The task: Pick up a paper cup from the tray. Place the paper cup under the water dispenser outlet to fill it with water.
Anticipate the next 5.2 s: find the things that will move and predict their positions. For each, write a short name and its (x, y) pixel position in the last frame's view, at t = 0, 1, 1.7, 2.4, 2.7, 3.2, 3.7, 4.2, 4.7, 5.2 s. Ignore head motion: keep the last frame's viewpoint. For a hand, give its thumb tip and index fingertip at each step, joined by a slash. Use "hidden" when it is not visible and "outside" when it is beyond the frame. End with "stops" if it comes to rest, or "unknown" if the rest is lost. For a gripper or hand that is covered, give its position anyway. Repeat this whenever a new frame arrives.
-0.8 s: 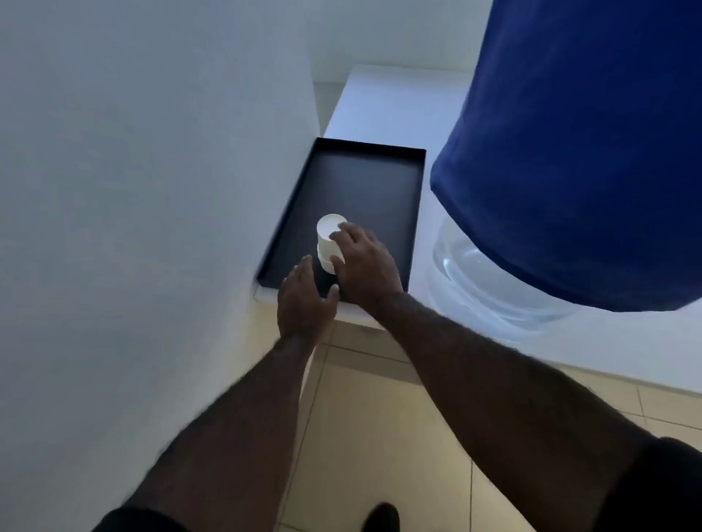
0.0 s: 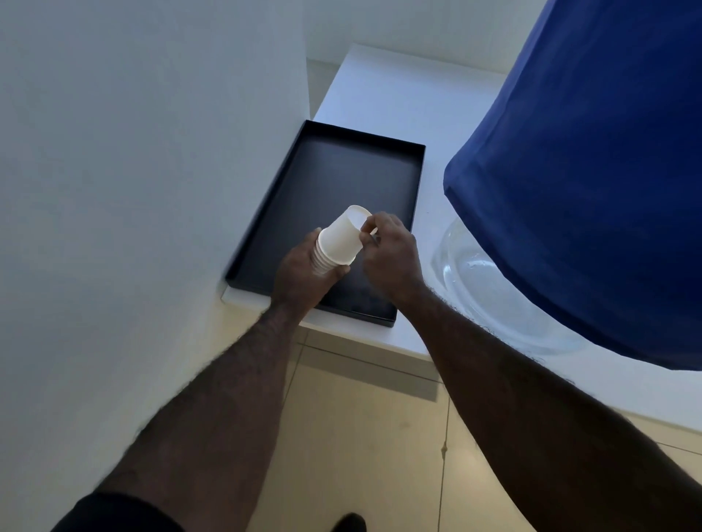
white paper cup: (347, 231) (366, 235) (401, 371) (478, 406) (480, 403) (484, 399) stops
left hand: (349, 266)/(327, 232) (381, 241)/(340, 187) (418, 398)/(411, 332) (507, 423)/(495, 373) (507, 418)/(494, 372) (515, 396)/(497, 372) (510, 379)/(498, 381) stops
right hand: (366, 235)/(366, 232) (387, 263)/(371, 259) (377, 385)/(410, 349) (452, 411)/(497, 388) (458, 407)/(500, 383) (455, 399)/(503, 376) (453, 400)/(496, 377) stops

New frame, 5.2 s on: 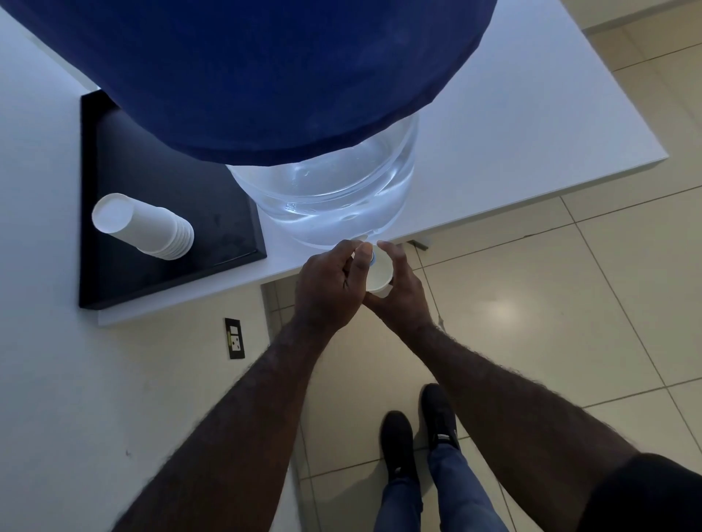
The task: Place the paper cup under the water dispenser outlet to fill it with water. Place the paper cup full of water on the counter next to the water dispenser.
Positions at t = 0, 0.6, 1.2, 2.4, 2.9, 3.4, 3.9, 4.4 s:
white paper cup: (377, 271) (377, 271) (378, 271) (381, 275) (410, 286) (473, 189) (445, 162) (445, 163)
left hand: (363, 243)/(366, 250) (362, 244)/(366, 251) (361, 242)/(366, 248) (386, 280)/(376, 241) (378, 270)/(363, 240) (379, 269)/(366, 238) (378, 269)/(364, 237) (376, 270)/(361, 234)
right hand: (353, 290)/(382, 246) (353, 290)/(381, 245) (352, 290)/(380, 247) (358, 290)/(384, 246) (391, 303)/(428, 260) (437, 208)/(499, 159) (419, 181)/(463, 138) (436, 223)/(481, 179)

